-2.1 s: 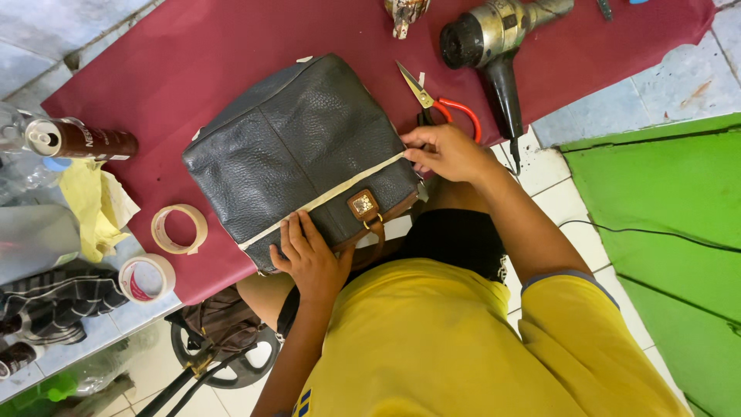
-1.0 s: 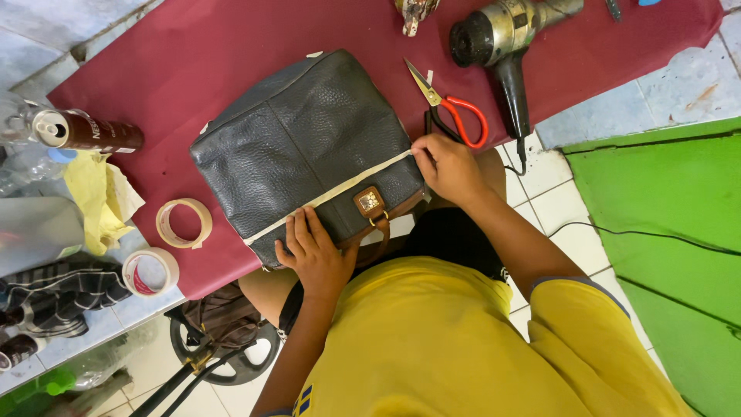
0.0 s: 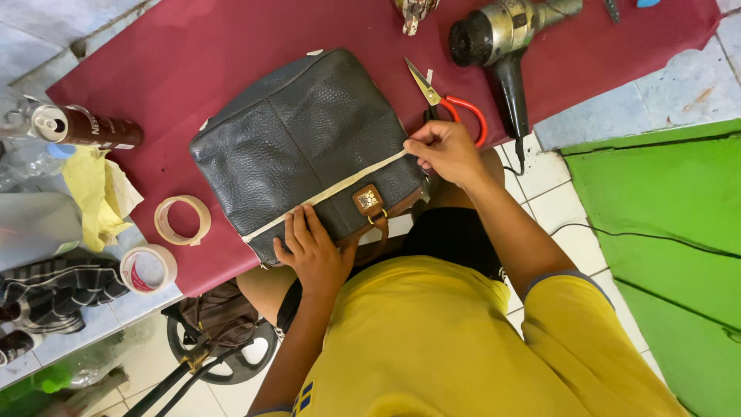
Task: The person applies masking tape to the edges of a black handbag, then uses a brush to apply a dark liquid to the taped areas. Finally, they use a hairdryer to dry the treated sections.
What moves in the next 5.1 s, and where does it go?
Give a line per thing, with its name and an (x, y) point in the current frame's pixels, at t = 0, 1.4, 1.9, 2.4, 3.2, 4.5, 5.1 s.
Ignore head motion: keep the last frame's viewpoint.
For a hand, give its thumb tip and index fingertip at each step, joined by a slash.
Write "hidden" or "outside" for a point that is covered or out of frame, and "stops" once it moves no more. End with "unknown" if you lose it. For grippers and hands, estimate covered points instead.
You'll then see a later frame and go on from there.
dark leather handbag with brown handles: (307, 155) (293, 181) (292, 177) (263, 181) (252, 204) (279, 166) (299, 163)
left hand: (356, 228)/(307, 206) (224, 240)/(229, 212) (223, 223)/(225, 199) (230, 283)/(174, 217) (250, 325)/(178, 255) (423, 198)/(376, 127) (227, 209)/(209, 201)
right hand: (406, 144)/(410, 139) (393, 139)/(395, 113) (393, 136)/(394, 116) (380, 146)/(377, 137) (371, 152)/(371, 142) (405, 113)/(388, 114) (385, 136)/(390, 119)

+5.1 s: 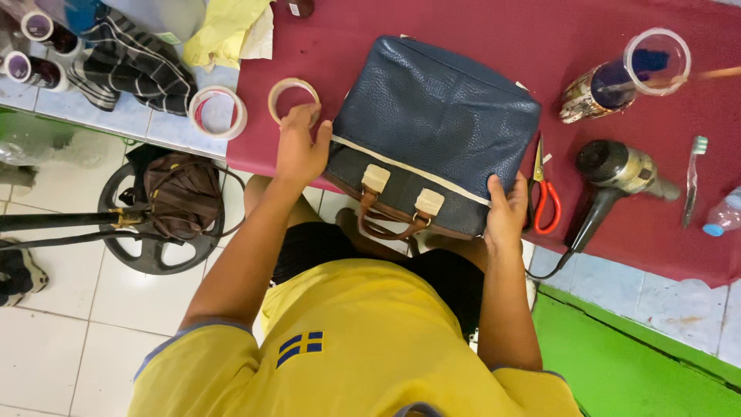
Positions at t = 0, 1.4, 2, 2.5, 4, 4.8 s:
dark leather handbag with brown handles: (431, 139) (410, 111) (450, 121) (450, 121) (433, 107) (436, 105)
small clear plastic bottle with blue cap and label: (726, 213) (726, 213) (726, 213) (726, 213) (578, 240) (395, 184)
left hand: (329, 124)/(321, 106) (337, 194)/(318, 158) (363, 206)/(339, 166) (475, 269)/(489, 252) (415, 130)/(416, 124) (414, 122)/(415, 118)
right hand: (492, 173)/(505, 164) (461, 177)/(486, 164) (440, 219)/(458, 206) (610, 262)/(644, 263) (572, 262)/(609, 252) (385, 197)/(407, 177)

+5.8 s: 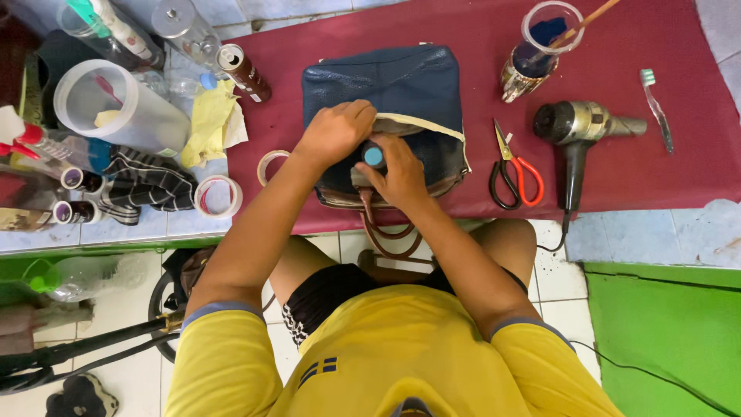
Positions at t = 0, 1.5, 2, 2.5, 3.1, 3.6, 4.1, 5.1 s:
small clear plastic bottle with blue cap and label: (369, 166) (385, 126) stops
left hand: (371, 119)/(366, 119) (378, 115)/(369, 105) (368, 245)/(367, 242) (349, 255)/(349, 255) (321, 201)/(324, 185) (323, 189)/(325, 172) (320, 161)/(306, 152) (307, 152)/(302, 148)
right hand: (355, 164)/(370, 135) (372, 134)/(386, 114) (364, 215)/(364, 189) (336, 195)/(350, 158) (329, 211)/(333, 166) (337, 222)/(332, 172) (436, 198)/(438, 189) (444, 258)/(440, 258)

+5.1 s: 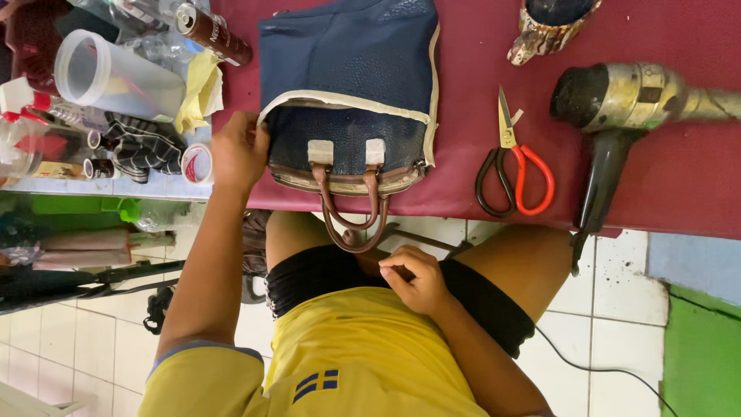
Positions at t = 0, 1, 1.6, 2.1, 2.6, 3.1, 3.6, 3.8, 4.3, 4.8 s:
dark leather handbag with brown handles: (350, 97) (349, 99) (340, 94) (340, 94) (336, 97) (343, 98) (329, 100) stops
left hand: (263, 126)/(257, 121) (283, 135)/(267, 125) (254, 188)/(250, 186) (236, 193)/(242, 191) (264, 132)/(260, 128) (271, 123)/(270, 120) (263, 126)/(264, 121) (240, 154)/(241, 131) (227, 164)/(216, 153) (230, 162)/(219, 156)
right hand: (382, 266)/(378, 265) (342, 271)/(340, 268) (430, 238)/(433, 236) (479, 240)/(493, 253) (485, 249)/(498, 264) (518, 228)/(531, 243) outside outside outside outside

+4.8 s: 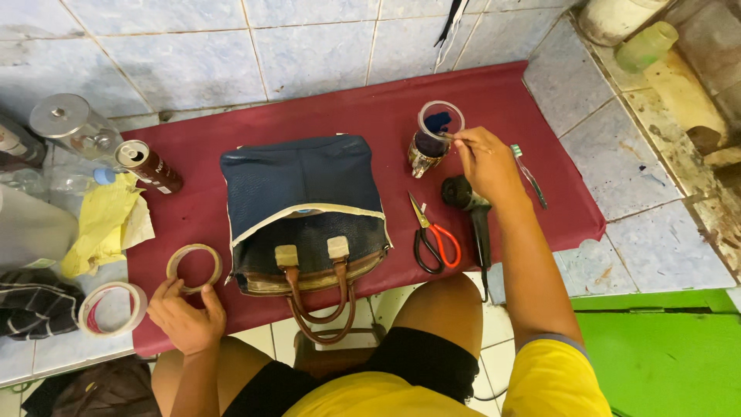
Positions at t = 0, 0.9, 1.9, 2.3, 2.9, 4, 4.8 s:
long wooden-handled paintbrush: (465, 139) (475, 132) (476, 141) (501, 151) (489, 312) (358, 258) (367, 261)
right hand: (459, 142)/(454, 139) (467, 130)/(467, 144) (460, 136)/(462, 140) (495, 146)/(489, 151) (483, 307)/(494, 302) (355, 250)/(355, 253) (364, 254)/(362, 257)

